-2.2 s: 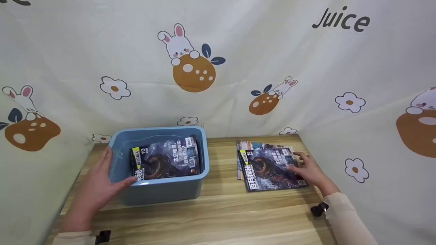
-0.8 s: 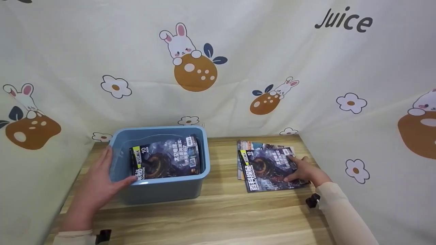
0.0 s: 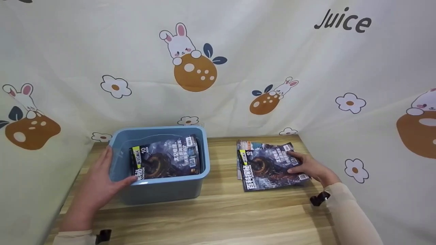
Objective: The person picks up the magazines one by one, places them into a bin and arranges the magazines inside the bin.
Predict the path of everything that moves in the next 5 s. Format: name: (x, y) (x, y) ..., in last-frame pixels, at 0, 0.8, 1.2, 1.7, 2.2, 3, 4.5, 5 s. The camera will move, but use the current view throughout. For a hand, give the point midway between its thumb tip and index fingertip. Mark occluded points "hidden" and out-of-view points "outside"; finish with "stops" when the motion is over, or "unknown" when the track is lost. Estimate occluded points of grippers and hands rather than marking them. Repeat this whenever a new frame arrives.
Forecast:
dark blue magazine with yellow corner label: (273, 167) (273, 165) (273, 164) (272, 161) (271, 156) (268, 150) (255, 136) (248, 137)
right hand: (285, 163) (286, 161) (286, 160) (286, 158) (288, 154) (285, 149) (274, 137) (268, 135)

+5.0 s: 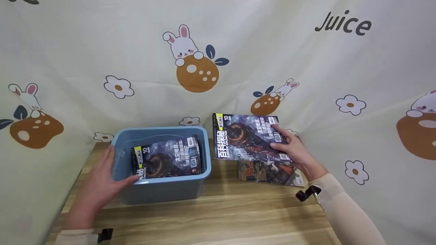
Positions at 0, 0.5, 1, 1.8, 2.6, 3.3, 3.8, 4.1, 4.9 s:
dark blue magazine with yellow corner label: (249, 137) (238, 140) (226, 140) (208, 139) (185, 142) (173, 145) (166, 147) (163, 147) (162, 149)
right hand: (269, 136) (259, 136) (247, 135) (229, 134) (208, 136) (195, 137) (188, 139) (184, 139) (181, 141)

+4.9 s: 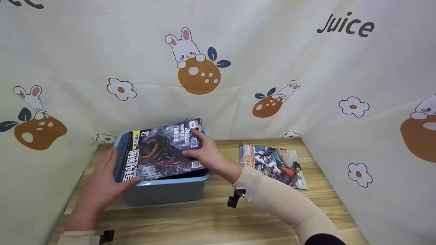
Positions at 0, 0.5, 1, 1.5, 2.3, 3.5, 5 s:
dark blue magazine with yellow corner label: (164, 150) (163, 152) (162, 153) (167, 160) stops
right hand: (183, 142) (181, 145) (179, 145) (180, 141) (237, 148) (284, 167) (287, 170)

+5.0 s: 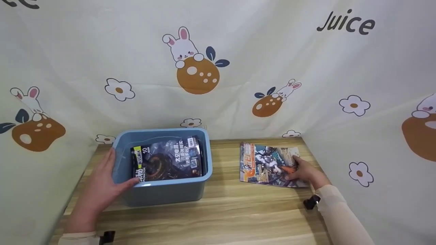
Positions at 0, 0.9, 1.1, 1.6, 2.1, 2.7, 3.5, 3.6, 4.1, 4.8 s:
colorful magazine with orange title: (272, 165) (273, 164) (271, 163) (266, 158) (264, 153) (261, 147) (253, 141) (252, 140) (241, 137) (218, 136)
right hand: (288, 169) (290, 168) (287, 165) (284, 157) (283, 154) (282, 148) (277, 142) (275, 141) (265, 138) (244, 134)

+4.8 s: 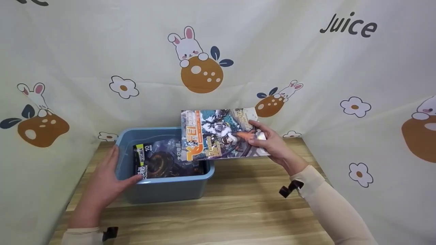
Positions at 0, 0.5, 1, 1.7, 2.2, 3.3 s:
colorful magazine with orange title: (221, 134) (207, 134) (191, 134) (173, 138) (167, 139) (165, 149)
right hand: (246, 133) (233, 134) (216, 134) (198, 135) (193, 136) (186, 141)

